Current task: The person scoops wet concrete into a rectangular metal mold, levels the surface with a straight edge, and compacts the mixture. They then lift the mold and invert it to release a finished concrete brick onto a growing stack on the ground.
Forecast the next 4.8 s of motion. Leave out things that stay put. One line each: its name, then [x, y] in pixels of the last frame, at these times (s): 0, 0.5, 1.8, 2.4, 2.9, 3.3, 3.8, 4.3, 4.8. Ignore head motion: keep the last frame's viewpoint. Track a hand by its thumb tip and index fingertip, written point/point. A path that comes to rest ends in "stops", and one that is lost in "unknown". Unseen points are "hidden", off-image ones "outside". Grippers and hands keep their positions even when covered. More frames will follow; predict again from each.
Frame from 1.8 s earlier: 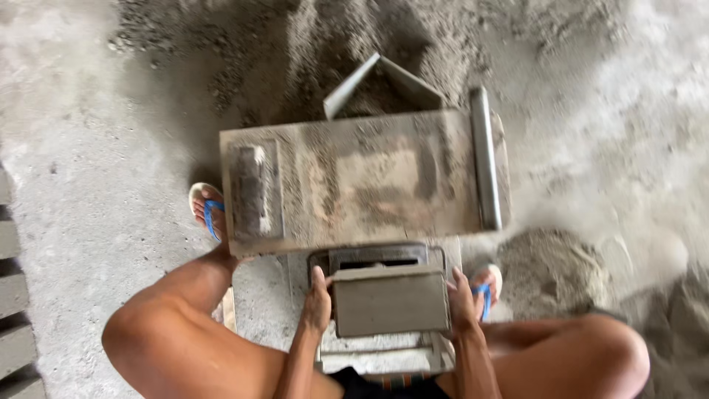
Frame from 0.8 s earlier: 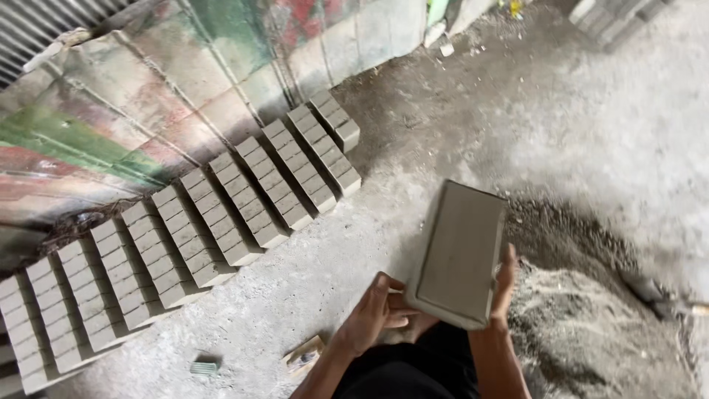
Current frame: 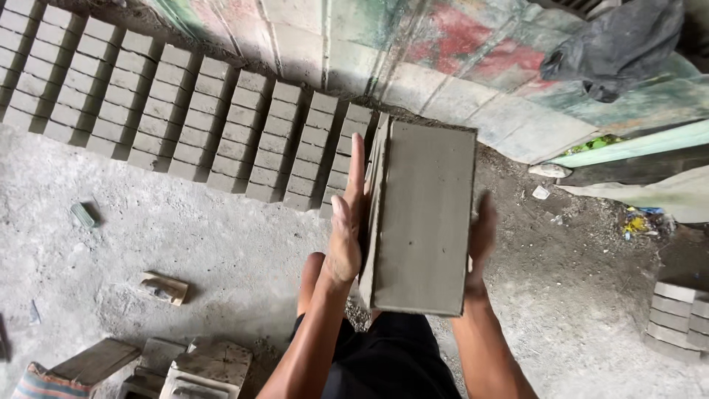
gray concrete brick: [421, 217] [390, 153] [377, 181] [381, 190] [381, 185] [381, 185] hidden hidden hidden
black-faced rectangular base plate: hidden hidden [379, 214] [384, 223] [382, 221] [389, 242] [300, 220] outside outside
left hand: [339, 204]/[360, 144] [376, 185]/[377, 179] [366, 180]/[366, 184] [353, 237]/[357, 250] [361, 220]/[361, 221] [365, 229]/[373, 229] [254, 282]/[248, 273] outside outside
right hand: [475, 217]/[462, 180] [414, 201]/[411, 192] [411, 239]/[401, 234] [397, 237]/[395, 236] [394, 222]/[391, 220] [401, 219]/[406, 220] [326, 199]/[325, 180] outside outside

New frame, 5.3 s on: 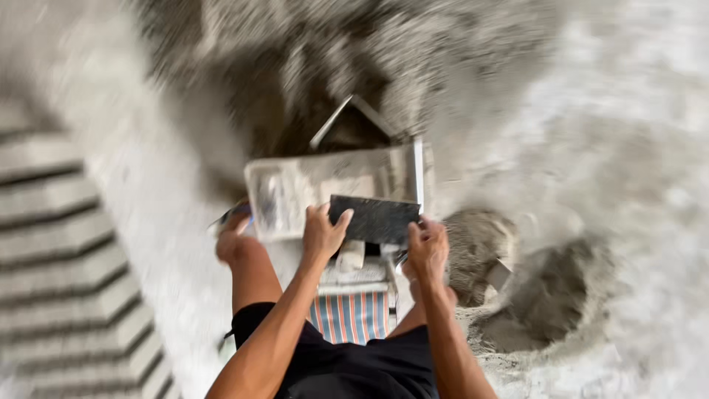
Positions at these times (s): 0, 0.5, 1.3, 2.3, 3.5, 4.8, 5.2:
black-faced rectangular base plate: [374, 219] [370, 219] [353, 188] [351, 189] [351, 189] hidden hidden
rectangular metal mold with handles: [354, 262] [354, 262] [354, 262] [354, 262] [357, 261] [355, 191] [355, 191]
flat metal scraper plate: [330, 122] [330, 122] [330, 122] [330, 122] hidden [341, 99] [299, 115]
flat metal scraper plate: [374, 116] [374, 116] [374, 116] [374, 116] hidden [366, 99] [373, 102]
left hand: [350, 217]/[329, 212] [361, 223]/[336, 215] [344, 194]/[317, 183] [345, 236]/[341, 238] [308, 251]/[306, 252] [336, 121]/[330, 118] [293, 128]/[290, 131]
right hand: [412, 229]/[418, 221] [386, 222]/[400, 213] [372, 190]/[384, 178] [380, 220]/[379, 222] [407, 247]/[408, 257] [375, 113]/[378, 108] [378, 107]/[385, 113]

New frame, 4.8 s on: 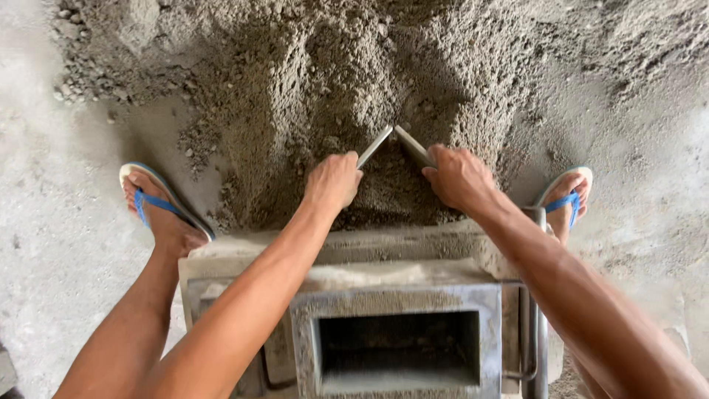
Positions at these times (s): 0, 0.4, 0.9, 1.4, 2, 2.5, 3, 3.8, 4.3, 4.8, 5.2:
flat metal scraper plate: [372, 149] [295, 174] [319, 150] [299, 139] [352, 277] [422, 358] [349, 154] [316, 139] [256, 182] [301, 316] [333, 334]
flat metal scraper plate: [415, 149] [424, 151] [406, 145] [474, 132] [503, 299] outside [440, 237] [369, 210] [347, 239] [358, 365] [424, 346]
left hand: [361, 188]/[349, 180] [283, 197]/[278, 200] [320, 188]/[317, 178] [303, 199]/[305, 185] [321, 328]/[325, 308] [372, 375]/[390, 354] [321, 202]/[320, 183] [297, 179]/[299, 161] [241, 236]/[240, 207] [307, 396]/[288, 355] outside/[330, 373]
right hand: [436, 176]/[440, 166] [437, 163]/[447, 173] [409, 172]/[404, 186] [468, 176]/[453, 194] [532, 343]/[516, 350] outside [487, 255]/[472, 242] [391, 206]/[388, 204] [367, 240]/[370, 235] [410, 386]/[372, 366] outside/[446, 377]

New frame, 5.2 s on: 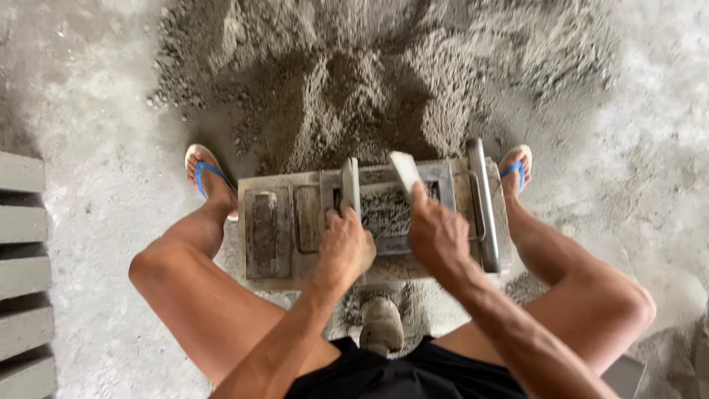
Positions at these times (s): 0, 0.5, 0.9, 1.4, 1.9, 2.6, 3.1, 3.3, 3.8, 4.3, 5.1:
flat metal scraper plate: [350, 188] [401, 197] [350, 160] [342, 172] [374, 170] [357, 74] [363, 136] stops
flat metal scraper plate: [407, 175] [390, 229] [392, 181] [436, 171] [431, 206] [429, 85] [416, 122] stops
wooden tamper block with handle: hidden hidden hidden hidden hidden hidden hidden hidden hidden [218, 355] [71, 315]
left hand: [363, 245]/[348, 219] [368, 207]/[387, 199] [338, 208]/[336, 183] [347, 217]/[336, 190] [339, 199]/[369, 172] [342, 101]/[343, 91] [344, 120]/[337, 135] [299, 169]/[306, 183] [228, 203]/[232, 197] [233, 335]/[200, 334] [72, 317]/[53, 278]
right hand: [435, 223]/[421, 197] [435, 220]/[421, 223] [440, 181]/[418, 183] [458, 223]/[447, 202] [471, 223]/[467, 226] [441, 105]/[448, 104] [446, 111]/[448, 117] [483, 169]/[488, 165] [476, 181]/[474, 186] [158, 308]/[152, 301] [274, 218]/[270, 202]

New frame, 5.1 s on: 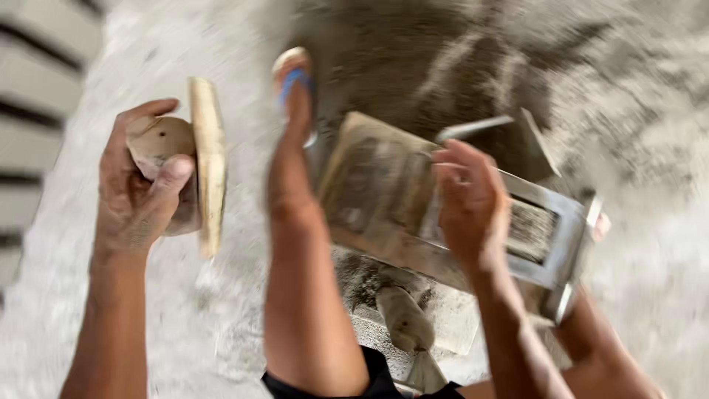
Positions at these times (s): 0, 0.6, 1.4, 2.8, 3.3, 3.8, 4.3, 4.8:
wooden tamper block with handle: [186, 168] [552, 222] [528, 226] [491, 221] [484, 216] [505, 228] [500, 221] [497, 219]
steel pipe: [576, 257] [564, 254] outside [660, 277] [602, 253] [549, 301] [539, 278] [522, 271]
left hand: [198, 173]/[179, 116] [586, 272]/[575, 224] [559, 269]/[561, 219] [454, 247]/[475, 185] [451, 246]/[472, 183] [465, 248]/[483, 184] [453, 245]/[474, 181] [445, 243]/[468, 181]
right hand: [450, 175]/[450, 155] [561, 239]/[579, 243] outside [670, 254]/[616, 268] [589, 254]/[572, 264] [561, 249]/[526, 281] [546, 249]/[520, 267] [531, 241]/[504, 261]

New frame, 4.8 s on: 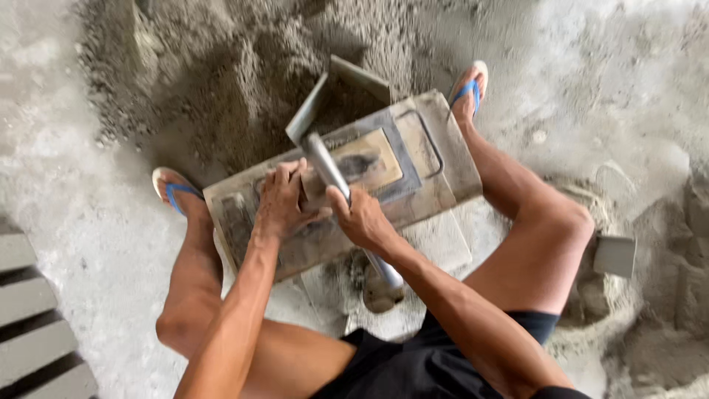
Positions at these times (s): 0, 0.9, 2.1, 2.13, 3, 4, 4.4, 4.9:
wooden tamper block with handle: [349, 171] [349, 170] [213, 379] [221, 378] hidden hidden hidden hidden
steel pipe: [352, 211] [428, 145] hidden hidden [410, 132] [429, 148] stops
small square metal scoop plate: [615, 256] [615, 256] [615, 256] [615, 256] [615, 256] [567, 289] [552, 300] [568, 291]
left hand: [328, 222]/[303, 167] [383, 187]/[360, 156] [237, 363]/[207, 364] [244, 361]/[217, 362] [360, 173]/[347, 141] outside [638, 253]/[608, 243] [662, 247]/[628, 236]
right hand: [326, 193]/[341, 213] [427, 150]/[438, 155] [224, 369]/[216, 357] [232, 369]/[226, 357] [391, 172]/[402, 143] [611, 270]/[617, 277] [535, 303]/[537, 308] [548, 278]/[545, 288]

